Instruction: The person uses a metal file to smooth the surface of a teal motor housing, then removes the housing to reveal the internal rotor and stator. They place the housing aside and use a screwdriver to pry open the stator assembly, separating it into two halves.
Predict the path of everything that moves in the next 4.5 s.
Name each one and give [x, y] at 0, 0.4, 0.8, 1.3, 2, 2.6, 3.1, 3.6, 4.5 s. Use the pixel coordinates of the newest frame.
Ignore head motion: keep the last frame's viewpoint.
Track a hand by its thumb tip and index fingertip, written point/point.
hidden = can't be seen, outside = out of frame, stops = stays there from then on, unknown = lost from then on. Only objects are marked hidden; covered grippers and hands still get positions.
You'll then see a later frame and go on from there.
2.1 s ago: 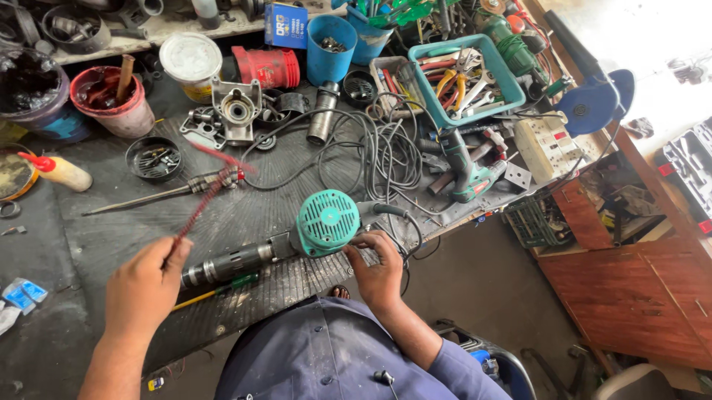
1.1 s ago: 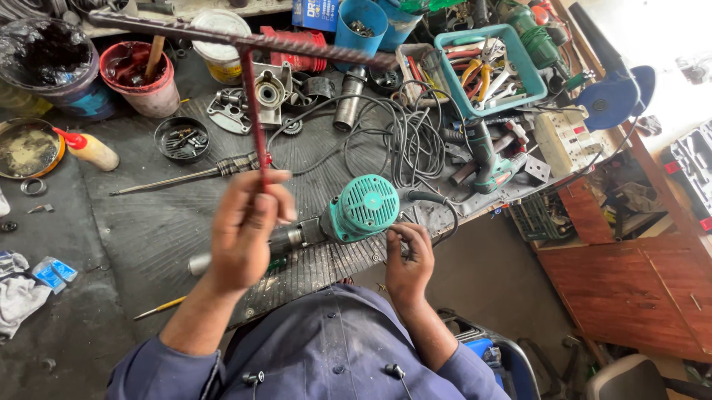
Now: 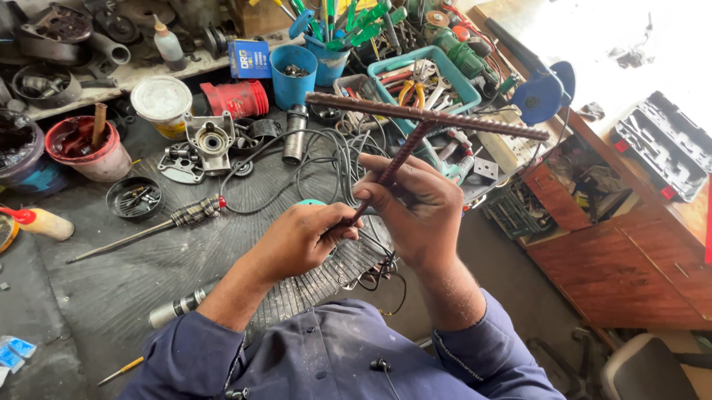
red T-handle rebar wrench: [398, 161] [402, 164] [402, 161] [401, 166] [400, 179] [387, 191] [377, 188] [372, 189] [376, 172]
left hand: [352, 235]/[355, 220] [350, 237]/[352, 222] [353, 236]/[352, 222] [358, 240]/[351, 222] [359, 250]/[344, 227] [348, 244]/[353, 216] [346, 240]/[352, 215] [328, 244]/[337, 229] [302, 252]/[308, 244]
right hand: [362, 186]/[367, 158] [359, 195]/[362, 164] [358, 193]/[361, 160] [357, 206]/[364, 171] [350, 219]/[354, 190] [339, 235]/[341, 200] [347, 226]/[344, 199] [349, 215]/[336, 192] [351, 233]/[353, 217]

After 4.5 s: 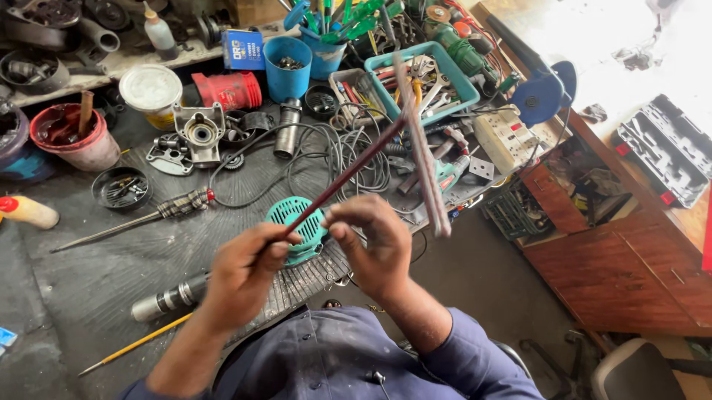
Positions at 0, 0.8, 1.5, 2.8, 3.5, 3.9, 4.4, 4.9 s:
red T-handle rebar wrench: [354, 169] [191, 238] [152, 239] [152, 239] [152, 239] [181, 231] [144, 203] [6, 205]
teal rotary hammer drill: [287, 236] [287, 236] [287, 236] [249, 249] [256, 260] [273, 262] [279, 262] [282, 262]
small steel bolts: [332, 222] [334, 273] [266, 273] hidden hidden hidden hidden hidden
left hand: [286, 248]/[292, 240] [171, 265]/[166, 259] [247, 278]/[252, 262] [220, 215]/[221, 205] [147, 196]/[137, 202] [230, 259]/[214, 246] [211, 216]/[196, 209] [227, 215]/[227, 209]
right hand: [334, 230]/[337, 214] [313, 263]/[318, 255] [272, 290]/[272, 274] [293, 218]/[291, 199] [310, 269]/[316, 246] [315, 280]/[321, 257] [319, 274]/[321, 253] [317, 261]/[315, 238]

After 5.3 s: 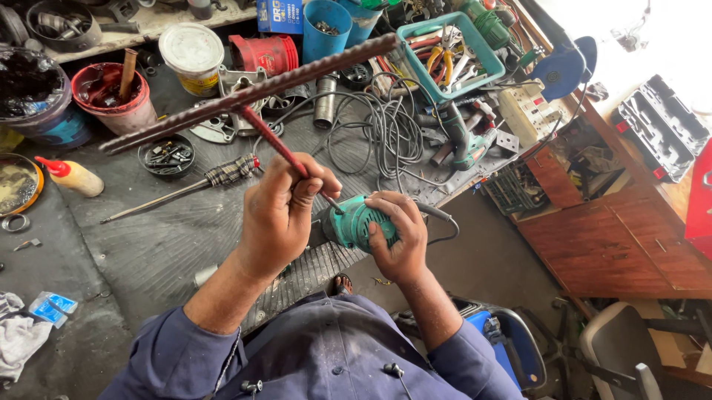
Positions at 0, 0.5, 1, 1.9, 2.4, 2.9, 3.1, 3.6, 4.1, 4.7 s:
red T-handle rebar wrench: [273, 139] [336, 76] [366, 78] [366, 79] [372, 80] [371, 81] [371, 77] [361, 68] [382, 53] [375, 59]
teal rotary hammer drill: [345, 226] [334, 210] stops
left hand: [323, 174]/[320, 169] [361, 130]/[331, 119] [357, 121]/[377, 95] [359, 122]/[334, 109] [360, 125]/[371, 105] [381, 137]/[377, 91] [362, 122]/[363, 106] [369, 108]/[374, 94] [359, 110]/[359, 99] [353, 142]/[345, 124]
right hand: [371, 224]/[370, 200] [328, 177]/[338, 152] [343, 159]/[336, 151] [331, 167]/[337, 158] [341, 160]/[335, 143] [344, 157]/[342, 156] [336, 160]/[334, 141] [336, 157]/[332, 145] [333, 156]/[334, 141] [331, 164]/[331, 143]

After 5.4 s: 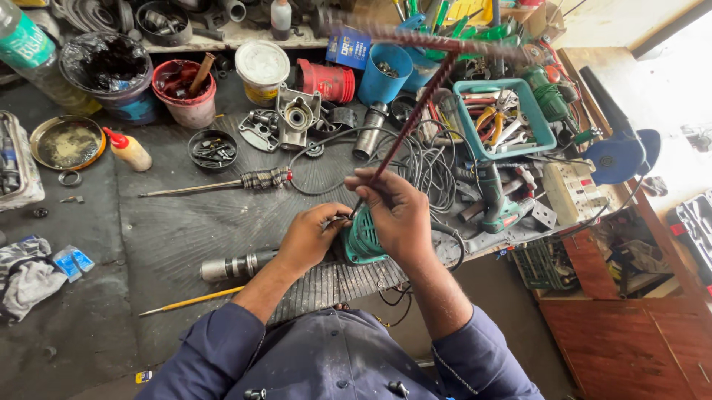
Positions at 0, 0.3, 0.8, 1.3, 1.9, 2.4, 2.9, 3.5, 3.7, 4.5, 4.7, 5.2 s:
red T-handle rebar wrench: [414, 117] [450, 138] [463, 147] [382, 206] [361, 234] [360, 234] [426, 252] [414, 299] [423, 230] [400, 247] [412, 240] [396, 241]
dark housing bolt: [346, 220] [316, 193] hidden hidden hidden hidden hidden hidden hidden hidden hidden hidden
left hand: [352, 216]/[358, 205] [325, 192]/[321, 183] [334, 219]/[333, 207] [357, 258]/[351, 242] [350, 262]/[340, 251] [354, 261]/[350, 236] [421, 270]/[425, 252] [391, 274]/[418, 227] [390, 265]/[404, 237] [404, 260]/[378, 243] [386, 272]/[403, 242] [374, 261]/[379, 242]
right hand: [361, 187]/[359, 172] [384, 170]/[384, 156] [385, 221]/[383, 206] [357, 249]/[355, 237] [350, 260]/[350, 247] [357, 261]/[363, 246] [389, 321]/[428, 304] [383, 258]/[412, 205] [459, 217]/[426, 201] [396, 257]/[403, 240] [405, 251]/[391, 244] [375, 275]/[380, 239]

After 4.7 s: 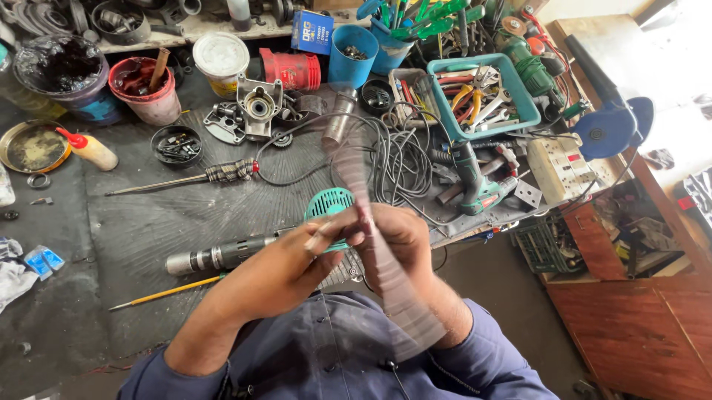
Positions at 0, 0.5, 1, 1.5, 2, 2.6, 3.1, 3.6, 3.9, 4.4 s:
red T-handle rebar wrench: [358, 222] [348, 226] [339, 218] [329, 225] [329, 217] [339, 230] [350, 225] [345, 218] [345, 237] [346, 235]
left hand: [335, 257]/[350, 225] [332, 247]/[335, 228] [343, 227]/[346, 223] [327, 245]/[340, 227] [336, 246]/[330, 216] [332, 244]/[317, 227] [317, 248]/[335, 221] [324, 251]/[330, 239] [329, 257]/[320, 235] [325, 257]/[332, 230]
right hand: [346, 234]/[335, 228] [321, 260]/[323, 223] [309, 245]/[331, 223] [331, 233]/[315, 217] [322, 238]/[321, 215] [312, 257]/[321, 232] [320, 261]/[323, 228] [325, 241]/[315, 222] [316, 258]/[322, 234] [312, 268]/[323, 229]

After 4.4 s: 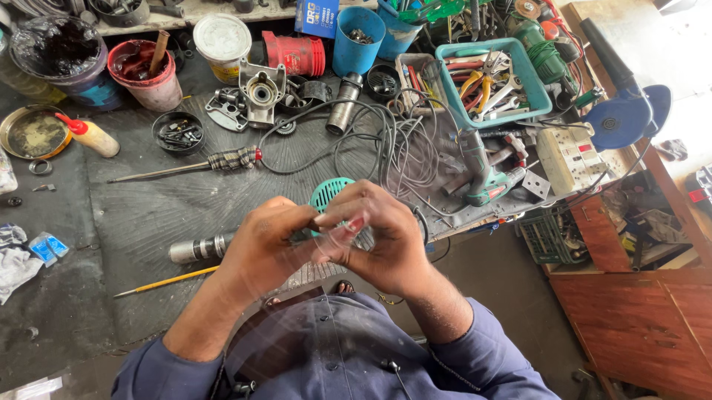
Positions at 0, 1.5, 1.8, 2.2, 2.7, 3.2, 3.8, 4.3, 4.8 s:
red T-handle rebar wrench: [350, 226] [363, 190] [341, 181] [336, 193] [325, 213] hidden [464, 118] [440, 137] [428, 136]
left hand: [329, 247]/[336, 221] [327, 235]/[326, 216] [331, 237]/[334, 211] [330, 241]/[339, 215] [322, 237]/[322, 226] [317, 242]/[302, 236] [312, 238]/[300, 236] stops
right hand: [316, 259]/[327, 220] [313, 237]/[330, 215] [317, 243]/[322, 215] [322, 227]/[317, 200] [320, 253]/[317, 225] [353, 220]/[291, 198] [441, 111]/[433, 103] [407, 160]/[421, 125] [391, 167]/[404, 134]

